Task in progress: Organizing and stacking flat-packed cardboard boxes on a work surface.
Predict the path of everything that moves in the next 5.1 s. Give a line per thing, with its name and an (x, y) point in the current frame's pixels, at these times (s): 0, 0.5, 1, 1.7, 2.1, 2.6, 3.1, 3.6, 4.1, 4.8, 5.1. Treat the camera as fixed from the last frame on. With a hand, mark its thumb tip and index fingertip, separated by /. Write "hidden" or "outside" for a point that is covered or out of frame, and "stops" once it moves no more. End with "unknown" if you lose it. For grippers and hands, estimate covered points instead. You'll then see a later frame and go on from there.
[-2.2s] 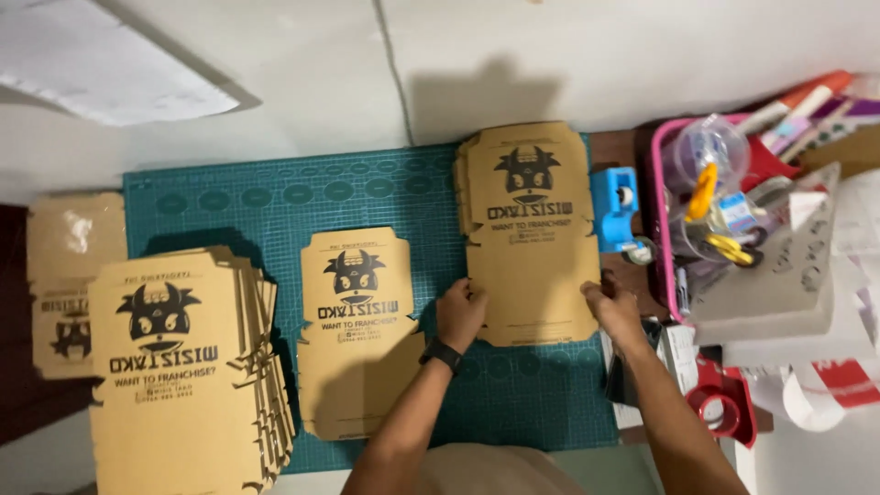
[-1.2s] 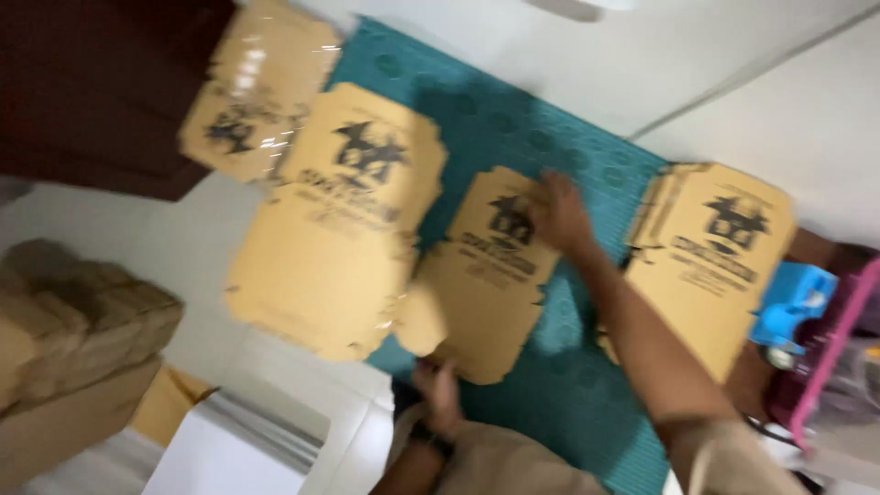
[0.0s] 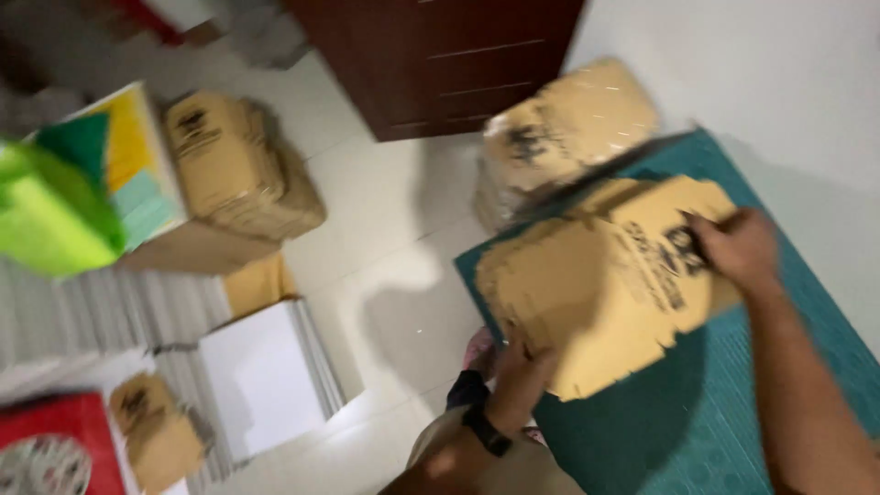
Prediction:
bundle of printed flat cardboard boxes: (633, 286) (619, 291) (595, 296) (597, 309) (605, 323) (589, 358) (611, 402) (634, 487) outside outside outside
left hand: (556, 348)/(534, 316) (528, 344)/(515, 321) (510, 342)/(496, 309) (488, 351)/(478, 327) (489, 336)/(477, 318) (486, 339)/(472, 309) (510, 337)/(498, 313) (529, 346)/(542, 326) (620, 398)/(639, 397) outside outside
right hand: (686, 212)/(702, 249) (696, 224)/(718, 239) (673, 244)/(702, 250) (676, 260)/(722, 270) (689, 276)/(687, 264) (703, 323)/(712, 321) (751, 442)/(742, 423) outside outside outside outside

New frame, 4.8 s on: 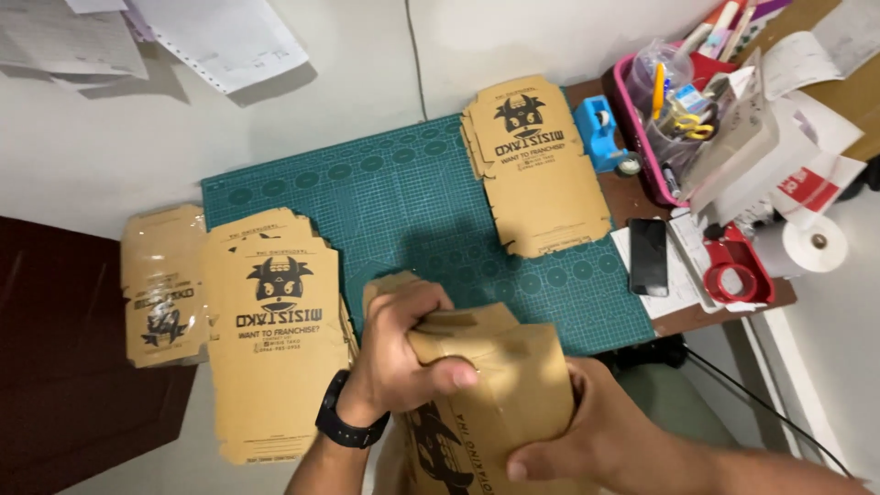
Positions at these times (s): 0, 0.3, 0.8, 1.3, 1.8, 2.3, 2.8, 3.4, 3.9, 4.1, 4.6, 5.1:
bundle of printed flat cardboard boxes: (467, 385) (445, 411) (421, 411) (433, 439) (443, 459) (474, 430) (486, 410) (477, 408) (490, 404) stops
left hand: (469, 379)/(444, 339) (396, 410)/(401, 354) (367, 417)/(389, 354) (379, 456)/(401, 374) (384, 475)/(406, 387) (394, 447)/(450, 324) (421, 405)/(466, 286) stops
right hand: (509, 471)/(478, 397) (531, 468)/(455, 408) (518, 450)/(472, 389) (543, 484)/(497, 427) outside/(503, 434) (559, 436)/(535, 363) (578, 482)/(585, 415) (579, 476)/(576, 416) outside/(588, 423) (587, 485)/(595, 414) (579, 444)/(568, 438) (558, 492)/(583, 432)

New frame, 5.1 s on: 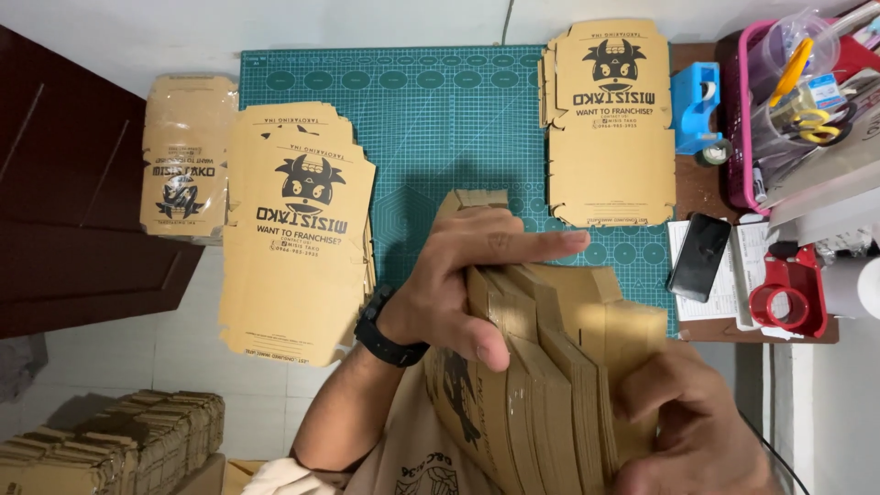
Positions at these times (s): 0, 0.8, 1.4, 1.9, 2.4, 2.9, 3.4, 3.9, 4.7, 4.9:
bundle of printed flat cardboard boxes: (553, 374) (555, 369) (558, 368) (558, 364) (559, 367) (560, 361) (561, 359) (578, 341) (576, 356) (574, 358)
left hand: (494, 358)/(573, 240) (494, 355)/(573, 235) (497, 357)/(576, 238) (494, 359)/(572, 239) (492, 358)/(573, 240) (491, 350)/(571, 233) (479, 349)/(561, 231) (488, 339)/(555, 232) (505, 348)/(583, 230) (504, 350)/(583, 231)
right hand: (597, 477)/(646, 427) (600, 482)/(642, 418) (614, 488)/(645, 415) (627, 489)/(646, 419) (627, 461)/(618, 461) (622, 491)/(646, 428) (622, 446)/(612, 424) (633, 465)/(632, 423) (622, 489)/(643, 421) (620, 489)/(642, 423)

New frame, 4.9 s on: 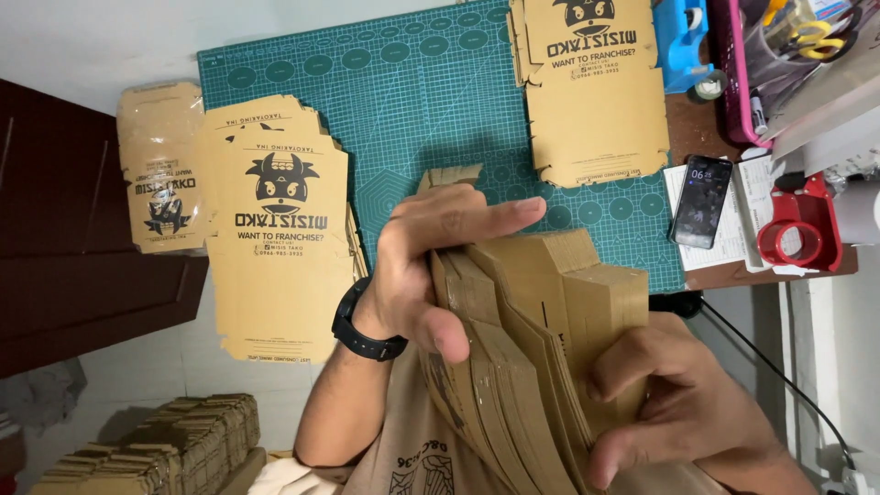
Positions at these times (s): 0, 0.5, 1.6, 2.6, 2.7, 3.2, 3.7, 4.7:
bundle of printed flat cardboard boxes: (533, 346) (531, 342) (530, 342) (533, 346) (534, 346) (531, 341) (530, 336) (547, 333)
left hand: (444, 353)/(531, 209) (442, 349)/(523, 203) (452, 345)/(509, 175) (448, 348)/(510, 201) (448, 348)/(510, 201) (453, 339)/(506, 195) (450, 338)/(504, 197) (402, 345)/(473, 297)
right hand: (595, 474)/(616, 403) (596, 448)/(621, 392) (579, 475)/(607, 405) (576, 490)/(601, 411) (576, 489)/(600, 408) (567, 491)/(578, 405) (567, 479)/(582, 401) (565, 378)/(546, 324)

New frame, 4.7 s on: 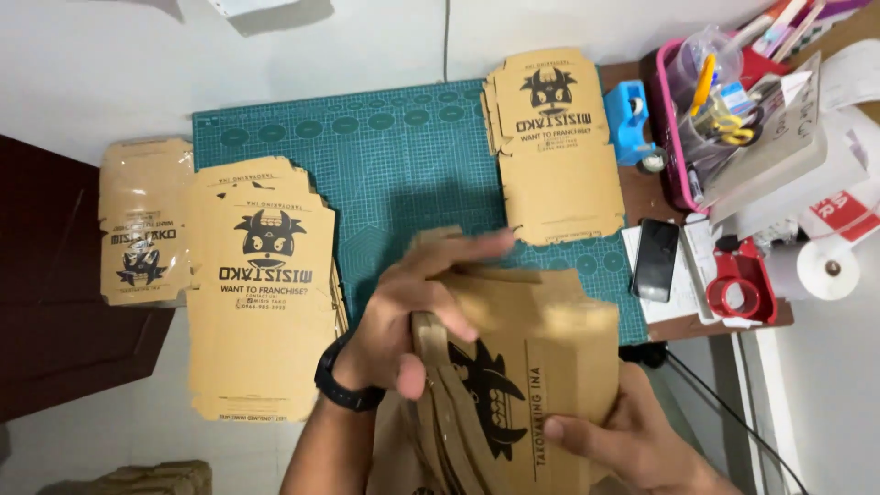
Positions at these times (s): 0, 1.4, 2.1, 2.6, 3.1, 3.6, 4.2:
bundle of printed flat cardboard boxes: (529, 378) (628, 315) (620, 276) (589, 165) (566, 132) stops
bundle of printed flat cardboard boxes: hidden (279, 319) (257, 304) stops
left hand: (409, 389)/(465, 346) (187, 209)/(181, 229) (459, 270)/(479, 236) (527, 225)/(513, 225) (534, 199)/(512, 207) (540, 242)/(508, 203) (547, 245)/(514, 200)
right hand: (547, 422)/(527, 371) (707, 348)/(783, 316) (794, 266)/(772, 264) (634, 55)/(606, 44) (617, 160)/(628, 139) (608, 237)/(620, 176) (613, 234)/(623, 167)

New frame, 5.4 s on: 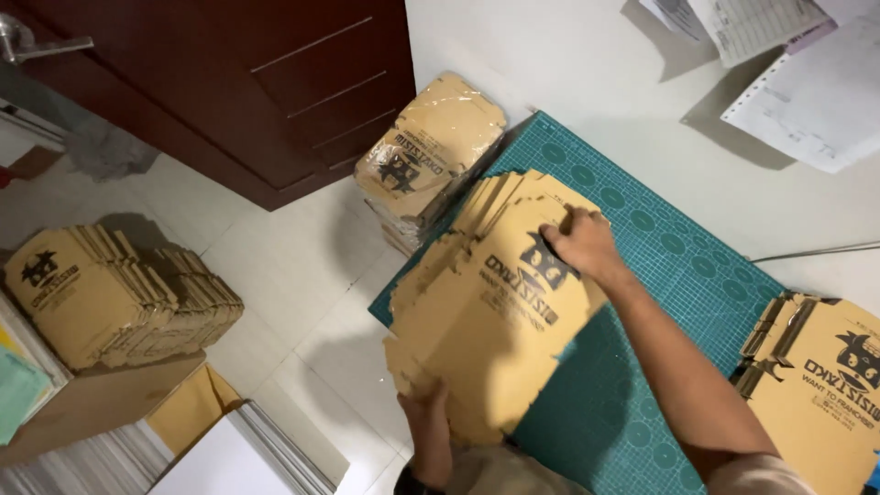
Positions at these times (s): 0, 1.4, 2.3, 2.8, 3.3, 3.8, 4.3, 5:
bundle of printed flat cardboard boxes: (498, 319) (508, 308) (692, 469) outside outside outside outside outside
left hand: (442, 380)/(414, 371) (456, 385)/(424, 371) (589, 435)/(559, 413) outside/(674, 480) outside/(685, 447) outside/(685, 418) outside/(735, 475) outside/(799, 491)
right hand: (543, 226)/(565, 214) (546, 223)/(568, 201) outside outside outside outside outside outside

